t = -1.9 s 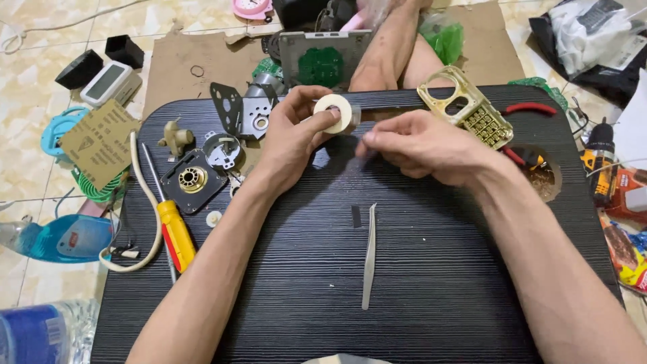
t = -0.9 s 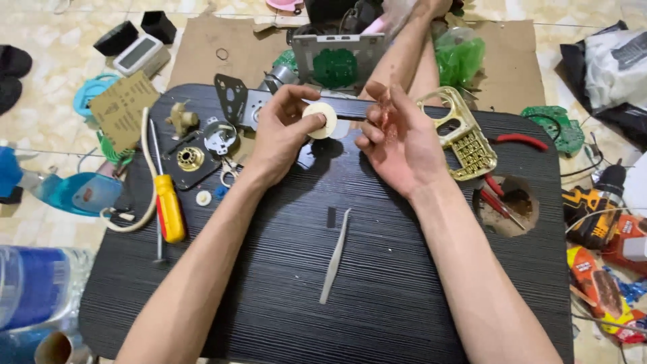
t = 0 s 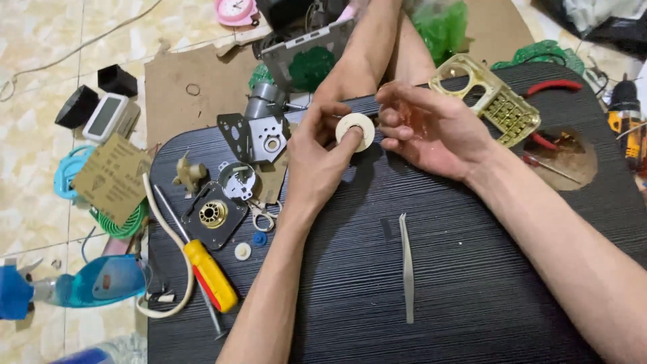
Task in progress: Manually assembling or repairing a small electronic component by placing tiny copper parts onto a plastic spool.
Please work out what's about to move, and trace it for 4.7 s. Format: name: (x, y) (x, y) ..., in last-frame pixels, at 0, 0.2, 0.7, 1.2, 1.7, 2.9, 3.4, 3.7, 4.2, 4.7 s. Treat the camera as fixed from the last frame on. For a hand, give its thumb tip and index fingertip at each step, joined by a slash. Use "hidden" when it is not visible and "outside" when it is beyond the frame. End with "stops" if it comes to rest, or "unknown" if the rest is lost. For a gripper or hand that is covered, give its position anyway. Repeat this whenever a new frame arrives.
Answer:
cream plastic spool: (355, 132) (356, 132) (355, 120) (358, 119) (336, 120) (334, 131) stops
tangle of fine copper wire: (417, 121) (419, 125) (417, 113) (425, 116) hidden (419, 130) (415, 129) (413, 129) (419, 136) (425, 142)
left hand: (357, 131)/(349, 111) (357, 130)/(350, 110) (361, 118)/(352, 95) (360, 120)/(355, 98) (340, 114)/(329, 92) (333, 130)/(334, 105) (340, 128)/(330, 100) (342, 132)/(333, 101) (340, 130)/(332, 104) (334, 133)/(332, 108)
right hand: (401, 83)/(378, 91) (408, 88)/(383, 93) (411, 72)/(383, 80) (418, 72)/(390, 83) (380, 132)/(381, 150) (446, 81)/(437, 103) (363, 154)/(366, 169) (437, 84)/(420, 97) (362, 144)/(363, 163) (442, 75)/(423, 93)

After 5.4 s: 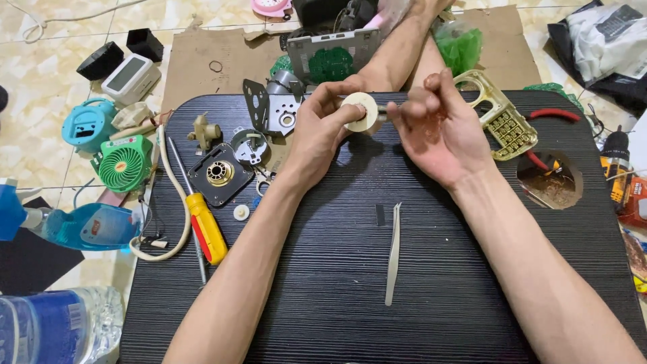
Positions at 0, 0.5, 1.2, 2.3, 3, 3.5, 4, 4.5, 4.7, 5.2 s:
cream plastic spool: (359, 112) (355, 112) (352, 110) (345, 123) (346, 130) (348, 131) (346, 131) (351, 138) (345, 133) (352, 138)
tangle of fine copper wire: (429, 125) hidden hidden hidden hidden (417, 134) (422, 135) (427, 136) (423, 139) (414, 145)
left hand: (366, 110)/(359, 85) (366, 109)/(358, 86) (363, 105)/(353, 84) (352, 120)/(343, 98) (351, 126)/(343, 106) (355, 129)/(349, 109) (352, 128)/(345, 107) (361, 139)/(354, 115) (356, 134)/(350, 110) (357, 136)/(349, 114)
right hand: (451, 68)/(435, 83) (401, 106)/(398, 126) (377, 120)/(372, 128) (364, 136)/(367, 158) (408, 99)/(385, 109) (436, 89)/(421, 113) (371, 136)/(359, 143) (443, 90)/(429, 110) (412, 101)/(393, 117) (424, 107)/(410, 126)

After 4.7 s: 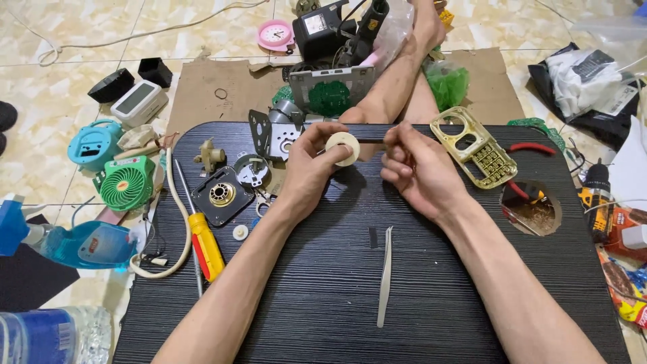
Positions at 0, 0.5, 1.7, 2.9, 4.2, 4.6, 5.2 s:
right hand: (404, 122)/(387, 135) (414, 128)/(402, 144) (425, 117)/(408, 132) (372, 143)/(360, 147) (402, 120)/(392, 140) (410, 116)/(392, 130) (438, 107)/(429, 126)

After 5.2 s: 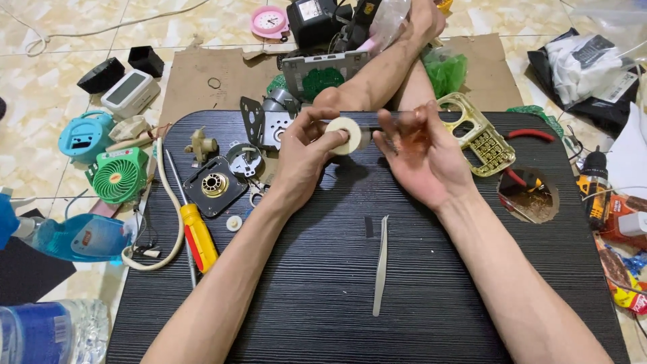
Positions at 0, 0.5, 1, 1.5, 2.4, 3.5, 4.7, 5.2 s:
left hand: (349, 133)/(337, 110) (356, 142)/(348, 127) (352, 138)/(344, 125) (339, 135)/(328, 110) (347, 139)/(339, 113) stops
right hand: (436, 99)/(426, 118) (420, 104)/(405, 116) (429, 102)/(415, 113) (404, 111)/(389, 120) (412, 103)/(390, 119) (368, 149)/(365, 157) (441, 98)/(433, 111) (387, 136)/(379, 147)

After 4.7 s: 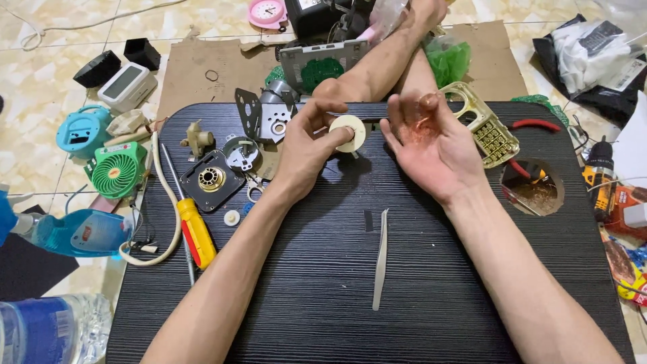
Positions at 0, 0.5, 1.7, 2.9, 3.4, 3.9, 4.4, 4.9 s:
tangle of fine copper wire: (420, 130) hidden (412, 142) hidden (416, 140) (413, 136) (412, 133) (411, 130)
right hand: (442, 89)/(433, 102) (387, 129)/(378, 140) (420, 88)/(405, 102) (389, 124)/(382, 142) (418, 91)/(402, 104) (424, 94)/(408, 106) (392, 107)/(381, 114) (436, 90)/(426, 98)

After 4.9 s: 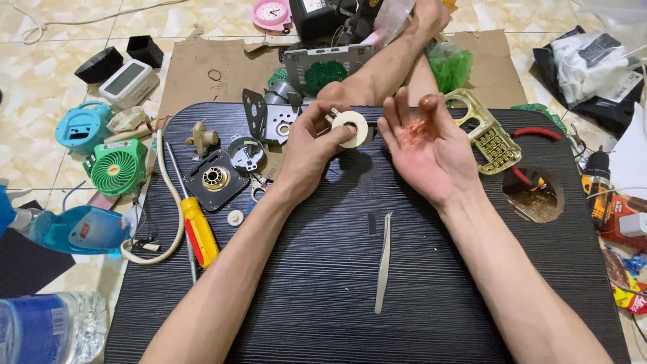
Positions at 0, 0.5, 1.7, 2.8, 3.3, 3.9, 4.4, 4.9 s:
left hand: (353, 131)/(346, 107) (352, 128)/(344, 104) (348, 115)/(344, 100) (354, 118)/(342, 99) stops
right hand: (443, 93)/(433, 101) (369, 153)/(370, 156) (403, 120)/(393, 134) (379, 147)/(383, 168) (460, 85)/(449, 92) (421, 102)/(407, 119) (413, 98)/(397, 107) (450, 91)/(438, 102)

